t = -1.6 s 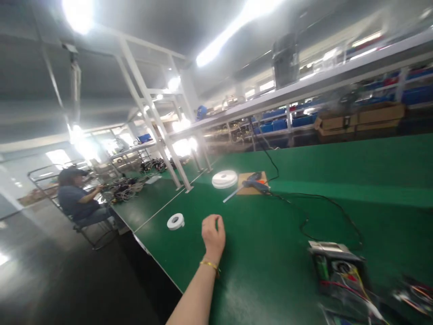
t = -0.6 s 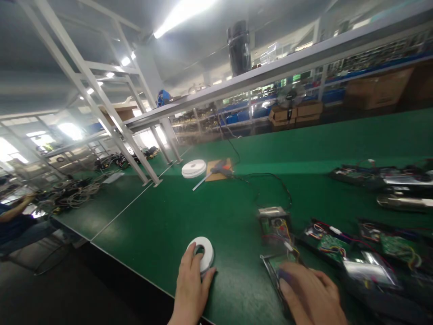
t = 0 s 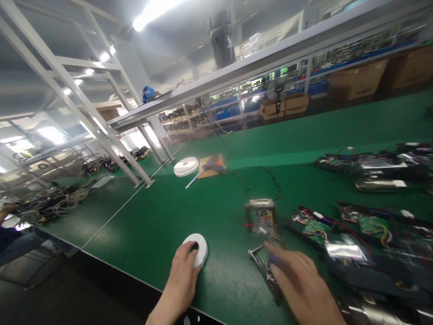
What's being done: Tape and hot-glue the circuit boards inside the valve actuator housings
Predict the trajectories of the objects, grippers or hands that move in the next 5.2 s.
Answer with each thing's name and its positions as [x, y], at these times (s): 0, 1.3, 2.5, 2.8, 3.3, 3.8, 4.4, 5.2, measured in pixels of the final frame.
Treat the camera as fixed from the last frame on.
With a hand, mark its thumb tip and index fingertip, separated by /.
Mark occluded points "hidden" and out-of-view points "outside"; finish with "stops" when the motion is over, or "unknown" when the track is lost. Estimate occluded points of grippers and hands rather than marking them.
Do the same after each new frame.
small white tape roll: [194, 250] [249, 246] [247, 256] [218, 235] [214, 234] stops
black actuator cover with green circuit board: [268, 267] [268, 267] [268, 267] [268, 267] [269, 256] [266, 252] [265, 254] [275, 254]
small blue cylindrical battery: [275, 261] [272, 265] [278, 267] [282, 260] [271, 257] [264, 260] [260, 264] hidden
left hand: [194, 264]/[200, 253] [251, 265]/[254, 245] [260, 268]/[257, 258] [232, 248]/[225, 239] [288, 302]/[250, 241] [260, 283]/[250, 242] [270, 285]/[257, 248] [270, 290]/[261, 263]
right hand: [274, 268]/[269, 251] [276, 272]/[272, 268] [281, 273]/[276, 270] [283, 265]/[284, 270] [279, 264]/[270, 254] [273, 263]/[264, 263] [268, 263]/[265, 272] [282, 291]/[273, 284]

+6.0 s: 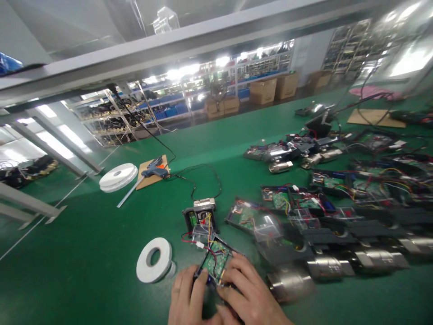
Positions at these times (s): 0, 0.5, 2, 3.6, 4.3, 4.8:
black valve actuator housing with metal valve: [202, 219] [202, 219] hidden [209, 269] [203, 271] [203, 275]
black actuator cover with green circuit board: [216, 264] [219, 265] hidden [197, 222] [187, 230] [186, 226]
small blue cylindrical battery: [204, 275] [206, 277] hidden hidden [197, 224] [196, 232]
right hand: [223, 299]/[217, 294] [222, 311]/[224, 298] unknown

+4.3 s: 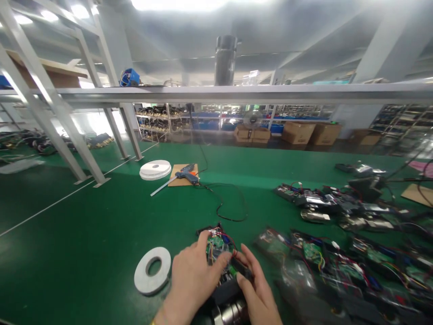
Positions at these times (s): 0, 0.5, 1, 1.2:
left hand: [223, 249]/[210, 236] [224, 252]/[214, 226] [205, 249]/[206, 236] [204, 252]/[210, 243]

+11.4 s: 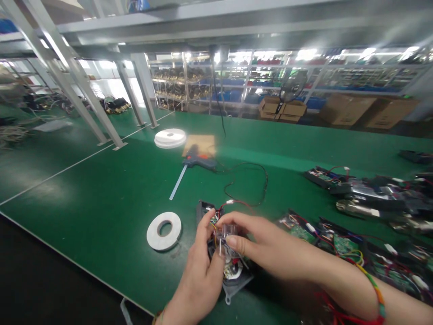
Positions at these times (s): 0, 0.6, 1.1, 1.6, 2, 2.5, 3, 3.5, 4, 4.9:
black valve actuator housing with metal valve: [232, 267] [229, 267] [228, 267] [229, 269] [227, 267] [225, 271] [225, 268] [228, 263] [228, 263] [239, 275]
black actuator cover with green circuit board: [208, 213] [208, 213] [208, 213] [208, 213] [208, 213] [211, 215] [202, 218] [210, 206] [215, 211] [224, 225]
left hand: [222, 240]/[213, 213] [224, 248]/[216, 212] [219, 255]/[214, 211] [224, 246]/[216, 211] [219, 250]/[217, 217] [208, 247]/[215, 226] [209, 251]/[206, 220] [207, 248]/[202, 214] [211, 237]/[211, 212] [228, 247]/[219, 223]
right hand: [226, 241]/[216, 234] [224, 238]/[216, 233] [223, 242]/[213, 233] [225, 244]/[214, 235] [227, 256]/[216, 241] [231, 277]/[210, 258] [240, 284]/[217, 262] [240, 282]/[223, 262] [237, 278]/[221, 262] unknown

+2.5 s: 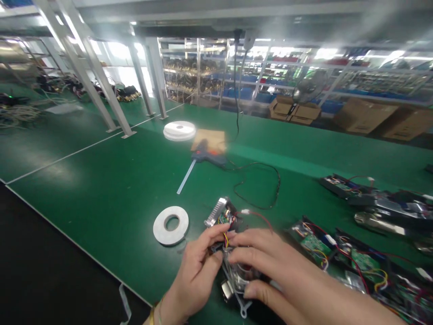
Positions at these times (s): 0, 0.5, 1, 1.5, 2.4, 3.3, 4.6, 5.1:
black valve actuator housing with metal valve: [239, 278] [241, 275] [243, 270] [242, 270] [253, 283] [248, 289] [245, 263] [257, 273]
black actuator cover with green circuit board: [223, 215] [213, 217] [222, 206] [227, 211] [238, 227] [234, 233] [241, 230] [254, 233]
left hand: [220, 249]/[228, 227] [221, 254]/[220, 221] [221, 251]/[216, 213] [223, 239]/[224, 212] [243, 252]/[231, 224] [244, 247]/[225, 230] [250, 230]/[241, 229] [262, 231]/[252, 234]
right hand: [247, 287]/[225, 263] [255, 295]/[232, 268] [254, 292]/[238, 269] [252, 287]/[235, 267] unknown

